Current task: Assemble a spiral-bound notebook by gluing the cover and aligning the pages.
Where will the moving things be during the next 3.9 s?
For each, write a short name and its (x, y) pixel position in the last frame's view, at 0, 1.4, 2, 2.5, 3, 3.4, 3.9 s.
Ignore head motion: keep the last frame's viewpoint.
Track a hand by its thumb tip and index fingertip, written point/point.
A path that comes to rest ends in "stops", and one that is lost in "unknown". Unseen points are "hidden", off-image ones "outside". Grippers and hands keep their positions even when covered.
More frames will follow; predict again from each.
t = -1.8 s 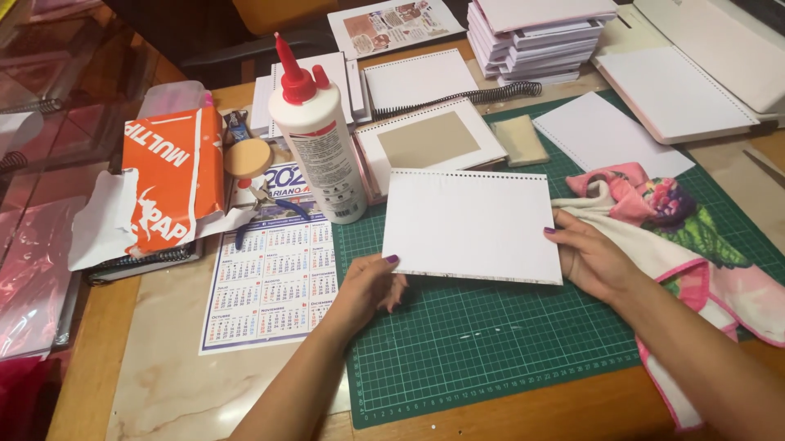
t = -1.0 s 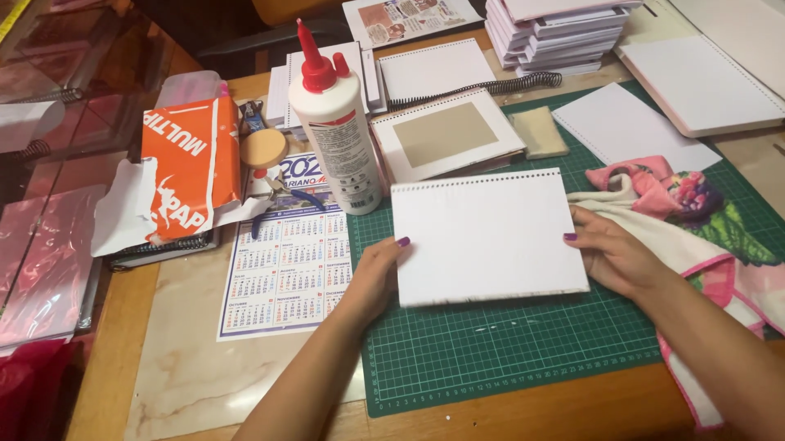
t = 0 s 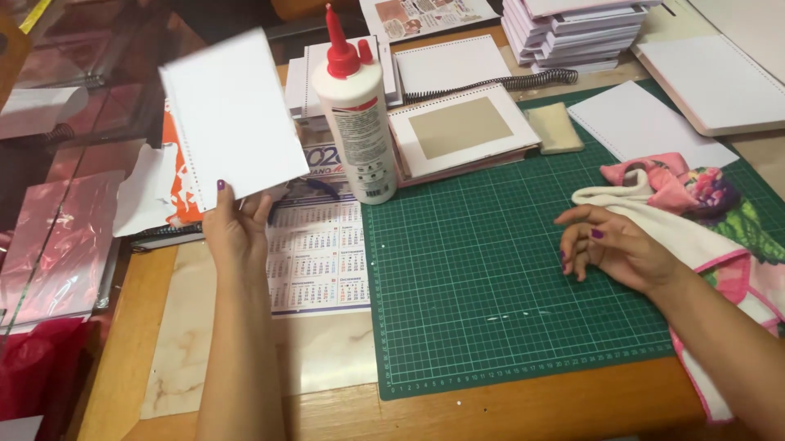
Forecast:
white punched cover board: (233, 119) (222, 157) stops
pink and white floral cloth: (699, 239) (693, 264) (703, 221) (598, 264) (539, 257) (531, 260) (525, 261)
left hand: (224, 182)/(230, 174) (387, 224)/(371, 248) (424, 241)/(404, 259) (433, 256)/(419, 262) (429, 259)/(421, 267) stops
right hand: (589, 233)/(559, 223) (714, 228)/(683, 205) (752, 138)/(771, 131) (491, 294)/(487, 286) (443, 299)/(437, 292) (441, 311)/(430, 303) (445, 313)/(430, 305)

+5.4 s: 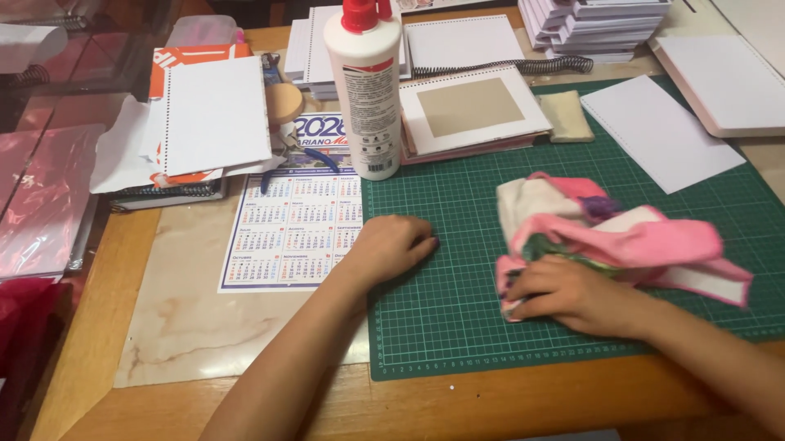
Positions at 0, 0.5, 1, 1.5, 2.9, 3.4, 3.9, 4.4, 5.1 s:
pink and white floral cloth: (601, 245) (674, 251) (526, 272) (606, 254) (743, 243) stops
left hand: (433, 241)/(421, 249) (432, 234)/(421, 240) (432, 233)/(420, 240) (428, 232)/(419, 238) (431, 232)/(418, 242) (436, 231)/(419, 240) (436, 232)/(420, 241) (434, 231)/(440, 224) (429, 223)/(427, 226)
right hand: (528, 308)/(511, 318) (592, 304)/(577, 313) (427, 335)/(426, 341) (499, 286)/(489, 287) (509, 245)/(485, 219) (537, 227)/(527, 198) (599, 173)/(575, 201) (536, 212)/(535, 200) (545, 213)/(539, 194)

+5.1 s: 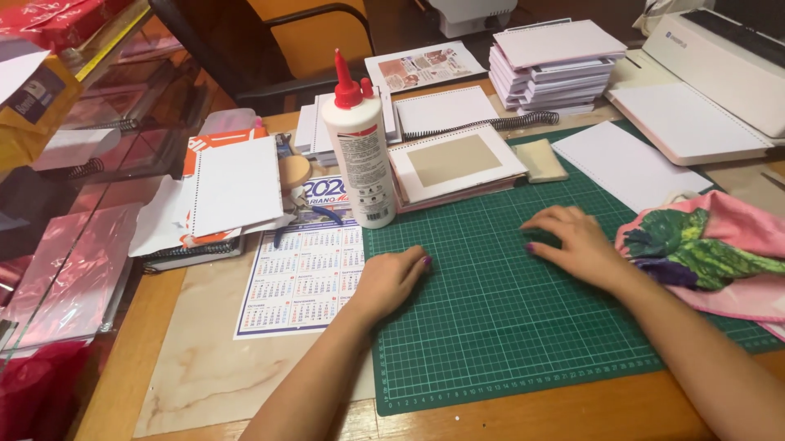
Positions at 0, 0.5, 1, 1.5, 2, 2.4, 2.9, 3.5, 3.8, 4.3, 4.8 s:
punched cover with grey cardboard center: (454, 159) (454, 159) (454, 159) (454, 159) (454, 159) (454, 159) (456, 162) (461, 169) (462, 173) (467, 189) (472, 236)
left hand: (423, 261)/(423, 264) (419, 265)/(427, 252) (423, 263)/(429, 253) (431, 270)/(427, 230) (431, 267)/(438, 227) (435, 272)/(442, 249) (439, 272)/(441, 245) (440, 272)/(440, 245) (439, 271)/(437, 245) (418, 257)/(409, 239) (424, 257)/(426, 234)
right hand: (530, 245)/(523, 229) (548, 230)/(543, 210) (539, 230)/(532, 215) (532, 231)/(524, 220) (515, 237)/(508, 199) (489, 220)/(485, 183) (491, 196)/(480, 176) (496, 197)/(479, 176) (499, 202)/(482, 180) (516, 217)/(491, 198) (527, 262)/(504, 242)

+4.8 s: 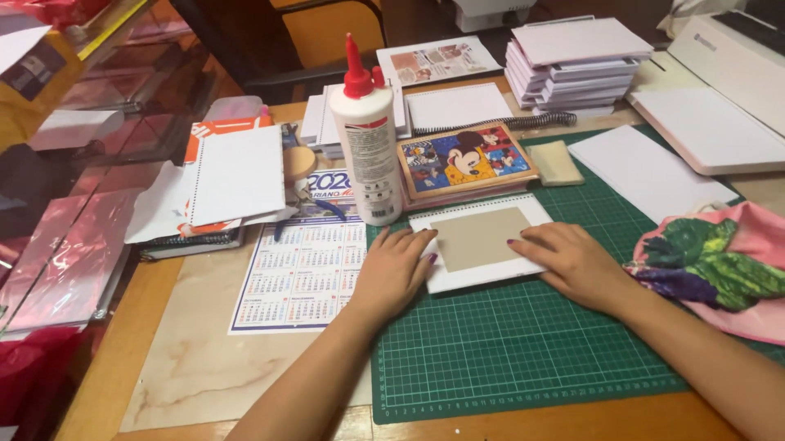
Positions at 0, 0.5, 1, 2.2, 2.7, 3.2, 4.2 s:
punched cover with grey cardboard center: (483, 240) (494, 258) (500, 266) stops
left hand: (432, 260)/(434, 235) (443, 281)/(446, 256) (455, 295)/(455, 253) (452, 290)/(456, 256) (480, 287)/(477, 251) (561, 275)/(553, 238) (555, 272)/(544, 252)
right hand: (540, 271)/(516, 248) (542, 261)/(526, 236) (541, 265)/(530, 240) (571, 243)/(560, 235) (564, 240)/(559, 234) (586, 223)/(588, 199) (612, 203)/(632, 202)

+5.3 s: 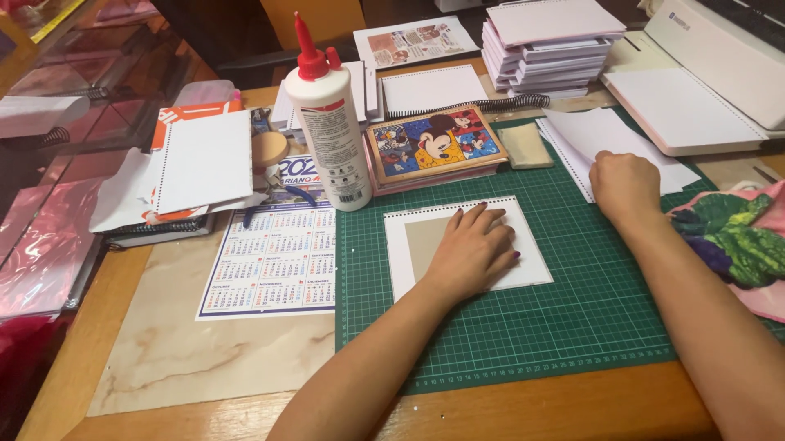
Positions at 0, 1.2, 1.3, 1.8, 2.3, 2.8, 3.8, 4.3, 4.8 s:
white punched paper sheet: (616, 147) (611, 151) (611, 151) (610, 153) (605, 150) (603, 147) (609, 150) (557, 131) (555, 137)
left hand: (516, 255)/(508, 239) (510, 254)/(511, 233) (507, 251)/(512, 232) (508, 250)/(512, 232) (508, 253)/(513, 233) (509, 253)/(511, 235) (543, 140)/(560, 156) (505, 147)/(503, 155) (509, 162)/(522, 154)
right hand: (602, 166)/(609, 175) (595, 208)/(577, 182) (598, 204)/(581, 185) (603, 194)/(588, 187) (603, 177)/(610, 180) (614, 166)/(617, 165) (575, 176)/(577, 172) (588, 159)/(610, 136) (589, 166)/(590, 151)

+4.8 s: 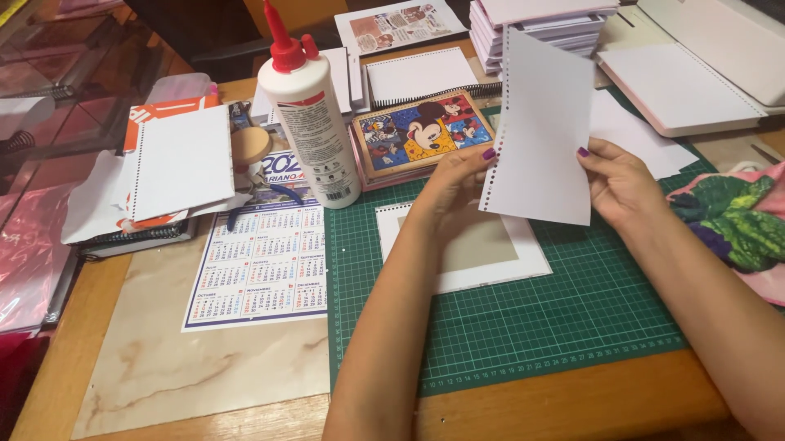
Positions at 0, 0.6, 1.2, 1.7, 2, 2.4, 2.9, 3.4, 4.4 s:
white punched paper sheet: (542, 129) (542, 113) (516, 115) (510, 121) (501, 98) (479, 96) (454, 233) (463, 242) (462, 241)
white punched paper sheet: hidden hidden (557, 152) (595, 113) (607, 144) (599, 146) stops
left hand: (494, 157)/(508, 146) (504, 147)/(491, 116) (472, 129)/(485, 135) (465, 134)/(469, 122) (462, 127)/(472, 131) (454, 159)/(462, 154) (369, 194)/(372, 172) (426, 261)/(417, 207) (420, 219)/(403, 186)
right hand: (578, 156)/(579, 140) (581, 152)/(577, 133) (594, 134)/(578, 136) (646, 144)/(650, 116) (613, 151)/(622, 128) (545, 172)/(549, 162) (528, 205)/(507, 211) (519, 210)/(509, 174) (506, 213)/(508, 169)

